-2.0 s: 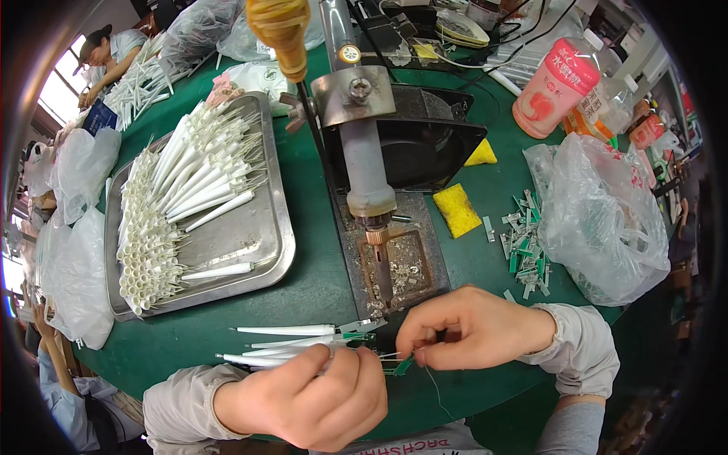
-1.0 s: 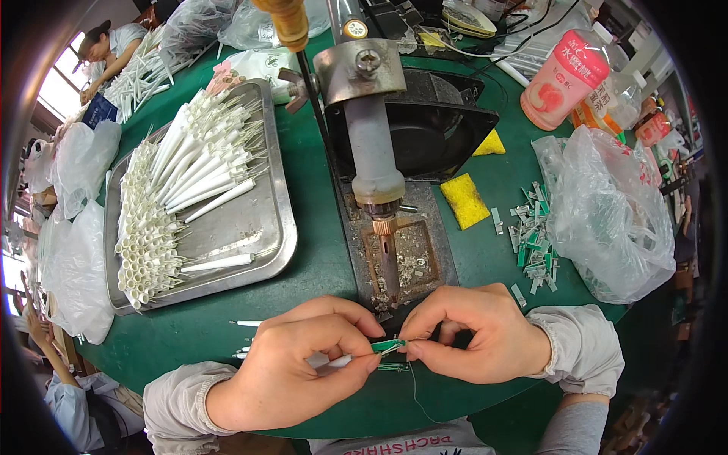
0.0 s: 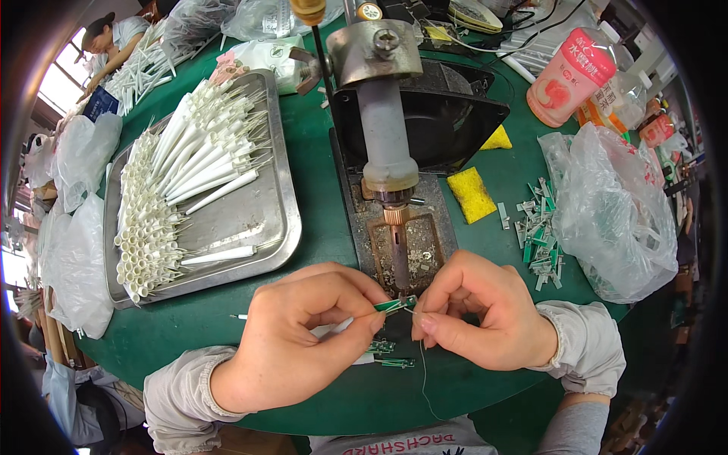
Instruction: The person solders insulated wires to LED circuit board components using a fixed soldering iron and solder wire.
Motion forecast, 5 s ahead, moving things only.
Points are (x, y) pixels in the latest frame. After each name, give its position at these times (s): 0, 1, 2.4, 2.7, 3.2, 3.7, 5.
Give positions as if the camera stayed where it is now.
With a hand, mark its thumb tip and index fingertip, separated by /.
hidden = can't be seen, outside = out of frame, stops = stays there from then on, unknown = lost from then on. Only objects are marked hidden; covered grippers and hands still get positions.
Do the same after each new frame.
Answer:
white plastic tube with wires: (330, 330) hidden (295, 324) hidden hidden hidden hidden
small green circuit board: (394, 305) (389, 295) (366, 313) hidden hidden hidden hidden
white plastic tube with wires: (223, 191) (223, 191) hidden hidden hidden hidden (336, 358)
small green circuit board: hidden hidden (492, 217) (469, 234) (409, 340) (394, 340) (392, 340)
thin solder wire: (424, 378) (421, 372) (524, 327) (515, 343) (470, 382) (444, 388) (436, 387)
left hand: (375, 324)/(375, 322) (371, 313)/(364, 311) (251, 180)/(258, 170) (250, 181)/(255, 176) (286, 282)/(290, 279) (365, 356)/(371, 345) (373, 357)/(374, 354)
right hand: (423, 322)/(435, 306) (419, 311)/(431, 301) (512, 230)/(513, 223) (494, 248)/(488, 232) (440, 340)/(430, 333) (421, 344)/(403, 332) (420, 343)/(407, 329)

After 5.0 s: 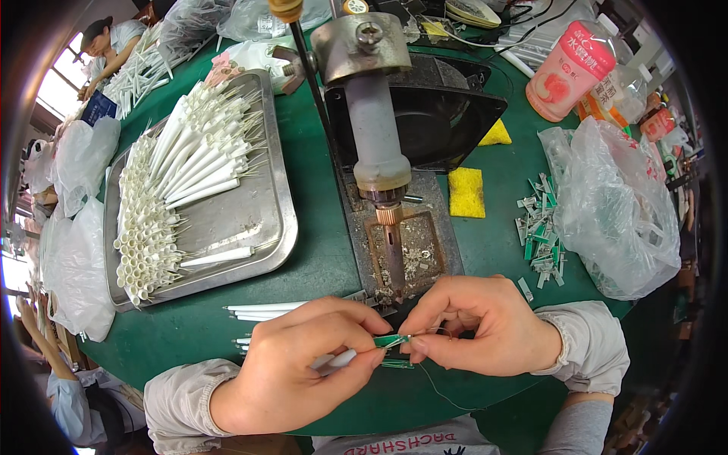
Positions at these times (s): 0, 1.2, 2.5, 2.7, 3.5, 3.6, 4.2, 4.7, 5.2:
white plastic tube with wires: (334, 359) (331, 328) (317, 329) (306, 332) (292, 355) (292, 355) (292, 355) hidden hidden
small green circuit board: (391, 340) (398, 301) (377, 306) (365, 313) (349, 328) (349, 328) (349, 328) hidden hidden
white plastic tube with wires: (205, 193) (205, 193) (205, 193) (205, 193) hidden hidden hidden hidden (319, 363)
small green circuit board: hidden hidden hidden hidden hidden hidden (509, 240) (422, 334) (392, 341)
thin solder wire: (436, 388) (421, 373) hidden hidden (558, 323) (560, 324) (539, 329) (467, 338) (442, 386)
left hand: (372, 358)/(372, 355) (378, 318)/(376, 317) (358, 320)/(352, 324) (346, 324)/(343, 327) (244, 216)/(242, 205) (231, 189)/(233, 181) (223, 212)/(233, 192) (336, 354)/(345, 348) (367, 362)/(364, 355)
right hand: (419, 344)/(406, 330) (422, 313)/(442, 306) (425, 373)/(439, 359) (475, 323)/(488, 311) (540, 209)/(537, 204) (539, 206)/(537, 201) (518, 232)/(526, 224) (451, 342)/(445, 328) (420, 340)/(411, 326)

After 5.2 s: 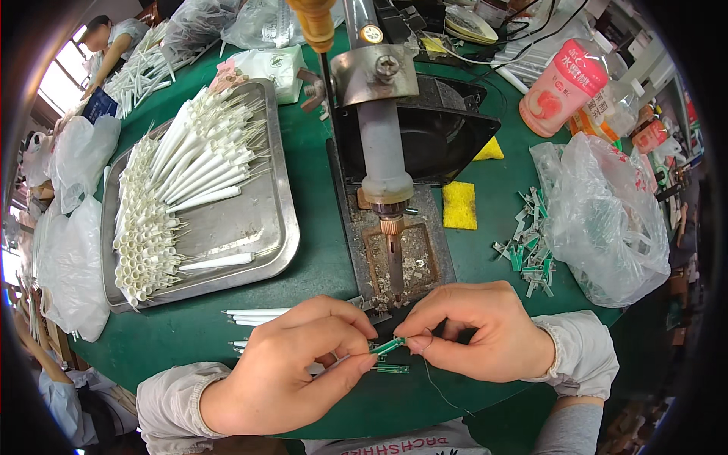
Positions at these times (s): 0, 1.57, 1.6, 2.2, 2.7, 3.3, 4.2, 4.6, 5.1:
white plastic tube with wires: (318, 366) (325, 362) (325, 361) (326, 356) (327, 335) (322, 334) (314, 330) (315, 349) (315, 354)
small green circuit board: (388, 346) (385, 348) (386, 348) (388, 340) (391, 312) (389, 309) (378, 307) (377, 331) (370, 336)
thin solder wire: (437, 388) (434, 386) (434, 386) (433, 383) (420, 376) (413, 374) (441, 376) (462, 394) (500, 343)
left hand: (364, 366)/(361, 359) (368, 363)/(367, 363) (367, 363)/(367, 363) (367, 357)/(368, 357) (368, 329)/(368, 330) (368, 327)/(366, 327) (359, 324)/(355, 325) (354, 342)/(350, 345) (346, 347)/(345, 350)
right hand: (415, 345)/(407, 331) (414, 344)/(402, 335) (414, 344)/(402, 335) (416, 341)/(407, 328) (417, 325)/(431, 314) (423, 320)/(434, 306) (424, 318)/(433, 309) (428, 351)/(436, 328) (474, 259)/(480, 238)

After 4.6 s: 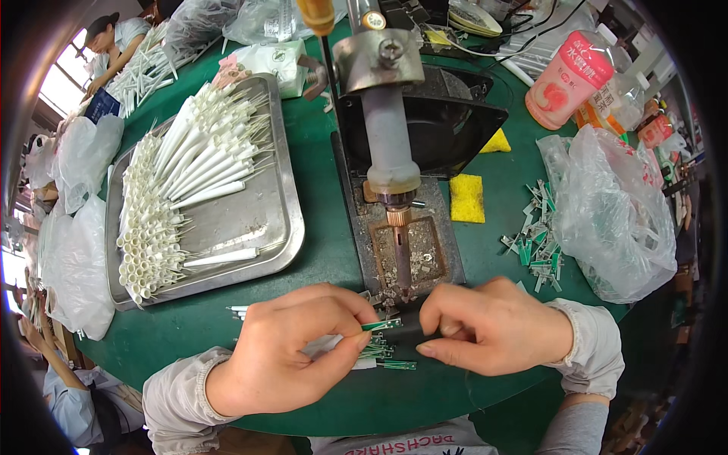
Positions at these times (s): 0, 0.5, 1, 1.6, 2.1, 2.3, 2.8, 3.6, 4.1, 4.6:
bunch of white tubes with circuit boards: (358, 353) (358, 353) (358, 353) (332, 354) outside (257, 433) hidden hidden hidden hidden
yellow sponge: (466, 198) (466, 198) (466, 198) (461, 195) (439, 315) (396, 331) (419, 249) (477, 194) stops
thin solder wire: (469, 389) (506, 337) (514, 340) (521, 333) (520, 386) (513, 380) (495, 365) (511, 339) (540, 349) (552, 366)
left hand: (360, 337)/(356, 340) (352, 342)/(351, 345) (349, 348)/(353, 333) (321, 382)/(330, 331) outside/(272, 452) (264, 449)/(255, 424) (283, 424)/(277, 401) (231, 274)/(234, 262) (233, 198)/(238, 191) (245, 248)/(257, 235)
right hand: (434, 345)/(442, 322) (479, 252)/(486, 231) (480, 249)/(485, 229) (477, 219)/(488, 202) (490, 304)/(484, 295) (465, 323)/(447, 317) (448, 268)/(454, 259) (497, 221)/(517, 215) (521, 292)/(532, 277) (522, 302)/(527, 293)

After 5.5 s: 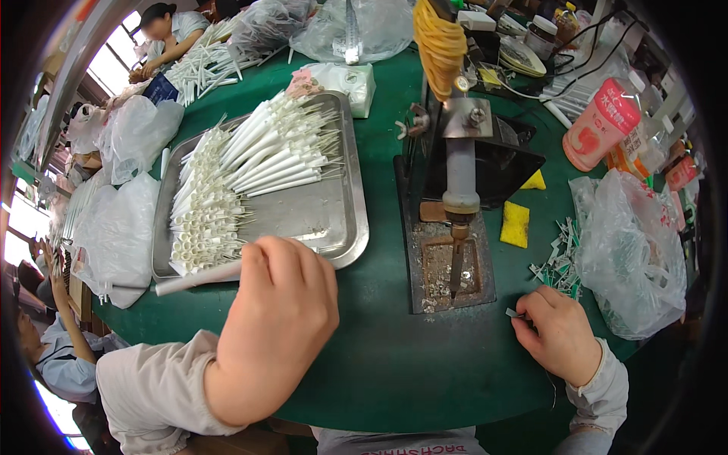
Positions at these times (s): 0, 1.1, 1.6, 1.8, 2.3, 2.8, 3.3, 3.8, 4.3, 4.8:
white plastic tube with wires: (216, 274) (419, 359) (408, 335) (409, 332) (397, 348) (414, 362) (387, 359) (392, 354) (385, 351) (390, 358)
small green circuit board: (512, 313) hidden hidden hidden hidden hidden hidden (485, 342) (443, 352) (431, 349)
thin solder wire: (553, 389) (480, 401) (489, 381) (490, 387) (489, 404) (480, 399) (490, 400) (517, 392) (494, 386) (485, 387)
left hand: (286, 282)/(286, 253) (392, 386)/(418, 365) (304, 340)/(316, 313) (306, 340)/(317, 316) (354, 359)/(374, 326) (395, 373)/(412, 354) (414, 366)/(418, 357) (423, 358)/(420, 352) (413, 357)/(412, 351) (414, 364)/(413, 360)
right hand: (517, 325)/(526, 310) (444, 367)/(446, 358) (463, 349)/(464, 340) (463, 347)/(467, 335) (441, 365)/(446, 354) (444, 369)/(446, 356) (461, 368)/(461, 341) (491, 351)/(499, 334) (459, 356)/(462, 341) (452, 351)/(447, 339)

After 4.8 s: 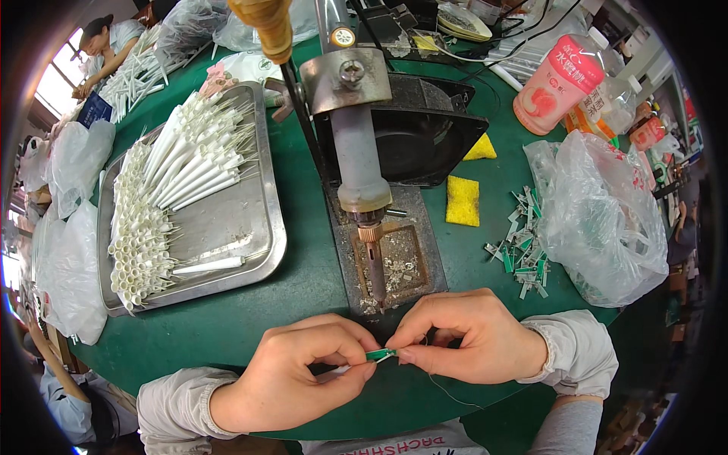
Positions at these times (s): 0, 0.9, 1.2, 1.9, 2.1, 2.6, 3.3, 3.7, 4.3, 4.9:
white plastic tube with wires: (336, 371) hidden hidden (320, 340) (319, 340) hidden hidden hidden (323, 397) (323, 397)
small green circuit board: (380, 355) (377, 334) (378, 319) (382, 313) (383, 311) (376, 309) (371, 316) (397, 379) stops
thin solder wire: (447, 391) (439, 378) (461, 365) (412, 376) (412, 377) (410, 373) (539, 355) (548, 348) (533, 351) (495, 363)
pile of small green circuit boards: (522, 243) (522, 243) (522, 243) (522, 243) (522, 243) (522, 243) (522, 243) (495, 236) (498, 228) (498, 228)
left hand: (365, 372)/(362, 369) (352, 348)/(354, 348) (358, 335)/(355, 336) (360, 331)/(356, 333) (360, 330)/(356, 332) (359, 324)/(353, 327) (352, 333)/(345, 338) (377, 385)/(375, 385) (249, 265)/(251, 255) (212, 183)/(214, 162)
right hand: (405, 356)/(396, 344) (421, 321)/(410, 309) (426, 304)/(432, 299) (405, 321)/(426, 317) (402, 320)/(426, 317) (403, 317)/(420, 313) (532, 303)/(548, 273) (499, 271)/(508, 240) (492, 276)/(489, 267) (463, 303)/(465, 289)

